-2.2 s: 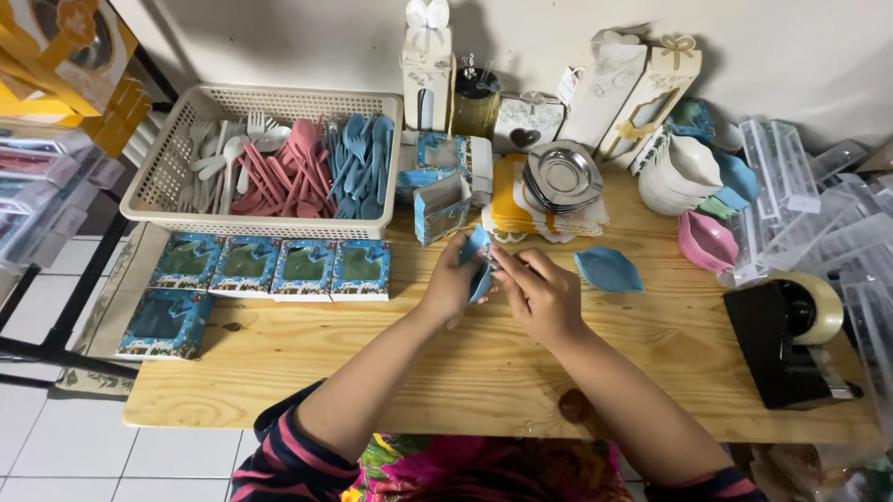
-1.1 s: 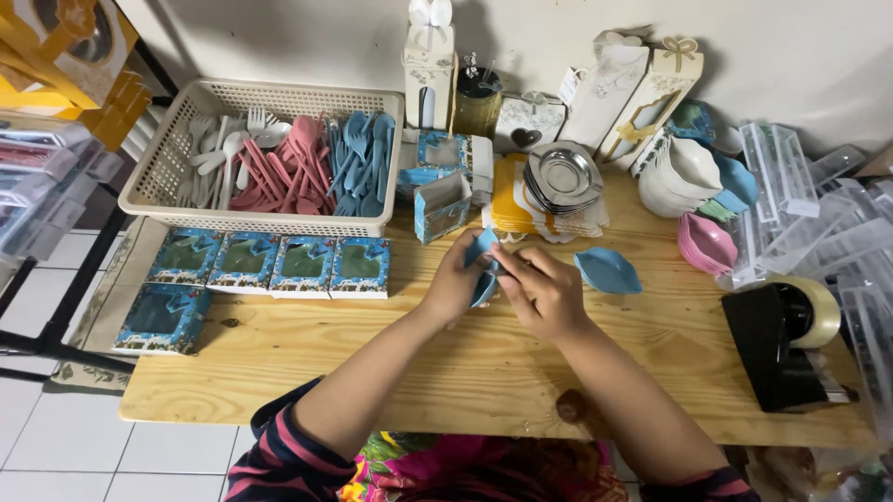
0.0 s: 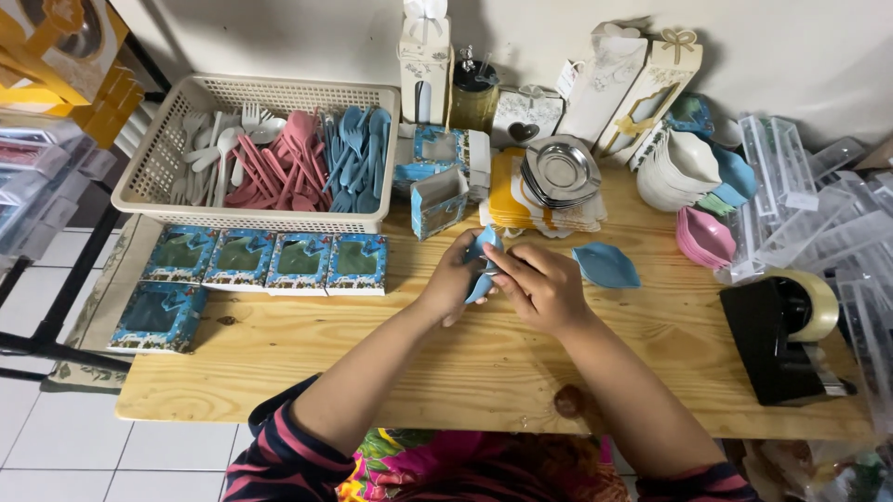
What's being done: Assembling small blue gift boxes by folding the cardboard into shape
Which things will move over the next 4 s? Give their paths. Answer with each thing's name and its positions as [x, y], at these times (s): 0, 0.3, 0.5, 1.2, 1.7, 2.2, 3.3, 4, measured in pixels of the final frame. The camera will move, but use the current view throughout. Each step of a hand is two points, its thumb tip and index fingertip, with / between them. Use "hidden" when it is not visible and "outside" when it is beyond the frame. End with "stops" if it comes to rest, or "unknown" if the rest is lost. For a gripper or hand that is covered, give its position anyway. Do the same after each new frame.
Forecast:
small black snips: hidden [490, 263] [493, 264] [522, 268] [532, 268] [540, 257] [524, 254] [516, 256]
left hand: [488, 261]/[496, 234] [488, 261]/[497, 235] [487, 262]/[496, 235] [498, 267]/[499, 243] [498, 269]/[502, 249] [504, 254]/[483, 212] [514, 267]/[484, 236] [516, 270]/[487, 234]
right hand: [501, 274]/[488, 249] [499, 274]/[488, 247] [501, 273]/[489, 248] [497, 279]/[497, 252] [506, 254]/[505, 265] [523, 242]/[522, 258] [521, 260]/[513, 228] [523, 266]/[513, 242]

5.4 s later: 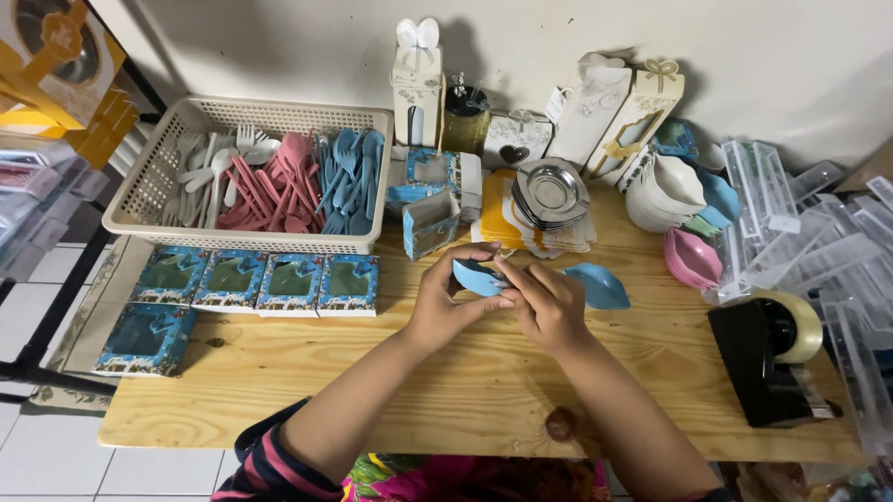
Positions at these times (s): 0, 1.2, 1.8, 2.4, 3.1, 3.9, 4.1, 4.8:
small black snips: [497, 276] [499, 282] [500, 283] [496, 286] [494, 285] [535, 296] [540, 291] [542, 288]
right hand: [507, 292]/[498, 261] [507, 292]/[497, 265] [507, 293]/[494, 268] [503, 294]/[491, 263] [501, 293]/[492, 265] [512, 276]/[507, 287] [506, 281]/[510, 284] [510, 272]/[507, 284]

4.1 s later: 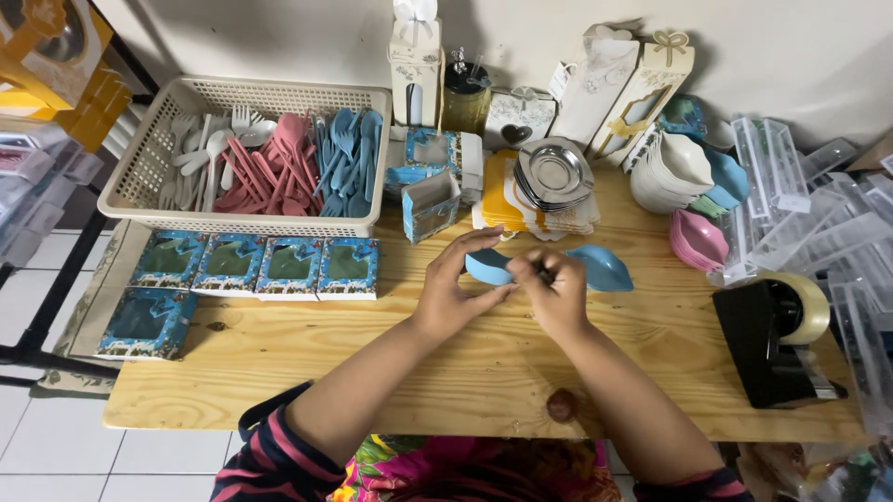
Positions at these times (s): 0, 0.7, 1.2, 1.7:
small black snips: [541, 273] [543, 270] [548, 260] [548, 254]
left hand: [513, 284]/[498, 240] [509, 279]/[484, 236] stops
right hand: [507, 263]/[511, 266] [511, 254]/[509, 266] [514, 252]/[513, 258] [527, 245]/[522, 258]

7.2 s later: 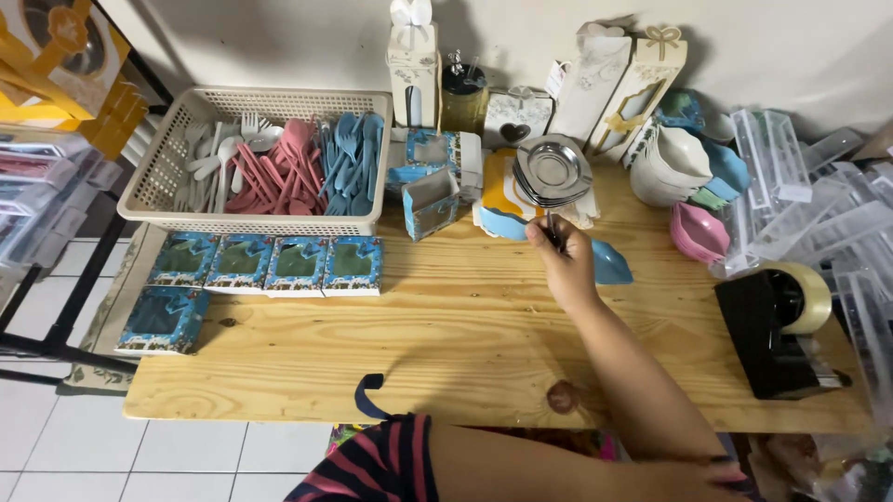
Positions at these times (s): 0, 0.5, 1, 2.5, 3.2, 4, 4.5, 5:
blue leaf-shaped dish: [504, 223] [526, 223] [482, 261] [478, 280] [483, 281] [486, 278] [484, 260] [476, 249]
small black snips: [553, 233] [558, 234] [508, 255] [500, 253] [541, 245] [548, 240] [543, 232] [510, 257]
left hand: [721, 493]/[753, 488] [531, 376]/[555, 361] [480, 246]/[484, 232] [491, 274]/[499, 258] [495, 272]/[499, 256] [497, 269]/[498, 255] [491, 267]/[482, 237] [470, 260]/[466, 233]
right hand: [529, 227]/[531, 236] [527, 232]/[539, 241] [498, 254]/[494, 244] [509, 254]/[489, 235] [534, 239]/[508, 226] [526, 236]/[525, 252] [516, 230]/[526, 230] [506, 276]/[506, 246]

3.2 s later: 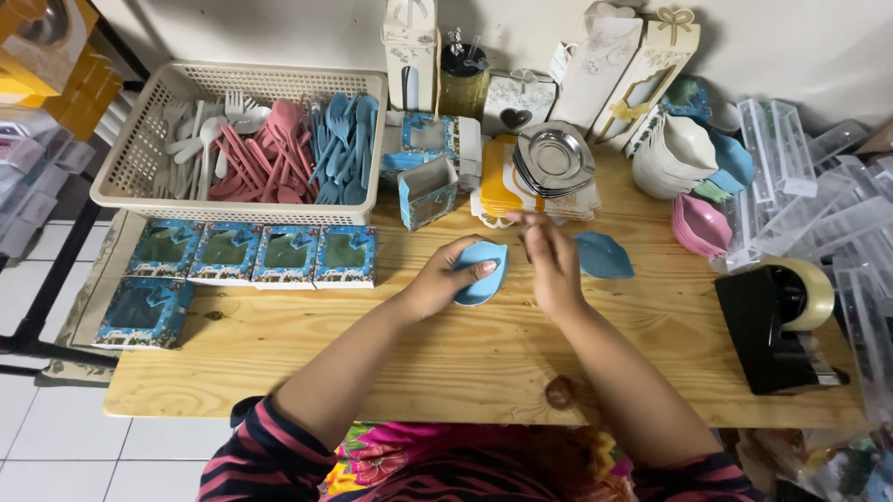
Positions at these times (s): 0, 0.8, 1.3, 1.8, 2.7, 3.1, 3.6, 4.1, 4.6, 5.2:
blue leaf-shaped dish: [480, 273] [483, 270] [482, 251] [473, 239] [503, 224] [514, 223] [527, 218] [500, 230] [493, 226] [482, 240]
blue cardboard window box: [428, 192] [428, 192] [428, 192] [428, 192] [427, 189] [468, 213] [485, 232] [497, 243] [492, 238] [483, 237]
small black snips: [544, 240] [550, 233] [545, 224] [508, 249] [516, 264] stops
left hand: [493, 265]/[497, 247] [494, 261]/[496, 246] [488, 259]/[480, 227] [467, 251]/[463, 223] [442, 223]/[432, 192] [453, 232]/[461, 195] [475, 245]/[486, 213] [490, 258]/[492, 213] [483, 253]/[479, 205] [447, 227]/[437, 214]
right hand: [536, 232]/[508, 217] [526, 228]/[524, 244] [516, 221]/[525, 221] [504, 267]/[503, 236] [527, 218]/[526, 217] [550, 216]/[543, 205] [574, 212]/[562, 195] [537, 226]/[519, 211] [527, 226]/[518, 224] [512, 238]/[508, 233]

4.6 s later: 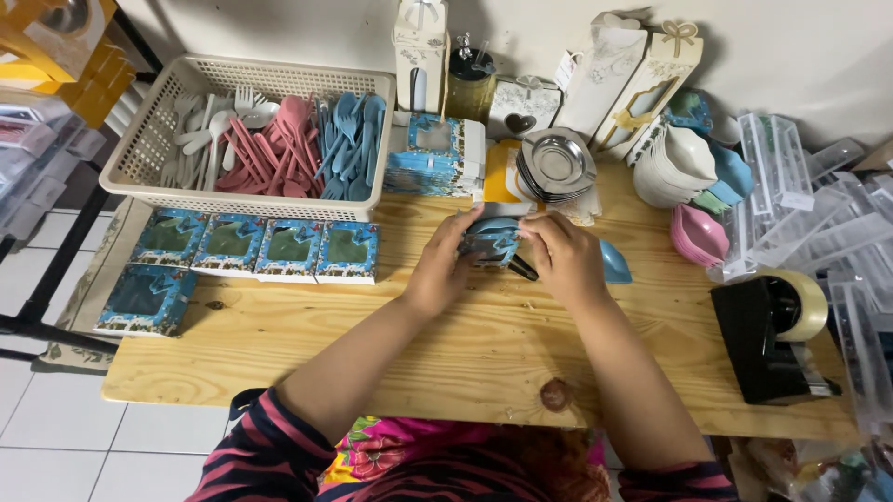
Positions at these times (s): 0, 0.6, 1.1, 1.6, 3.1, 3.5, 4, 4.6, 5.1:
blue leaf-shaped dish: [494, 229] [482, 242] [481, 238] hidden [493, 258] [495, 257] [495, 255] [491, 252] [487, 245]
left hand: [483, 255]/[480, 207] [448, 227]/[439, 215] [460, 231]/[439, 218] [470, 229]/[472, 212] [510, 280]/[495, 222] [508, 276]/[492, 222] [508, 277]/[490, 223] [505, 280]/[481, 219] [502, 275]/[472, 212]
right hand: [527, 229]/[519, 228] [512, 240]/[508, 236] [508, 241]/[497, 235] [510, 236]/[521, 202] [516, 236]/[521, 232] [526, 232]/[526, 230] [524, 231]/[525, 234] [525, 245]/[520, 226] [521, 239]/[512, 216]

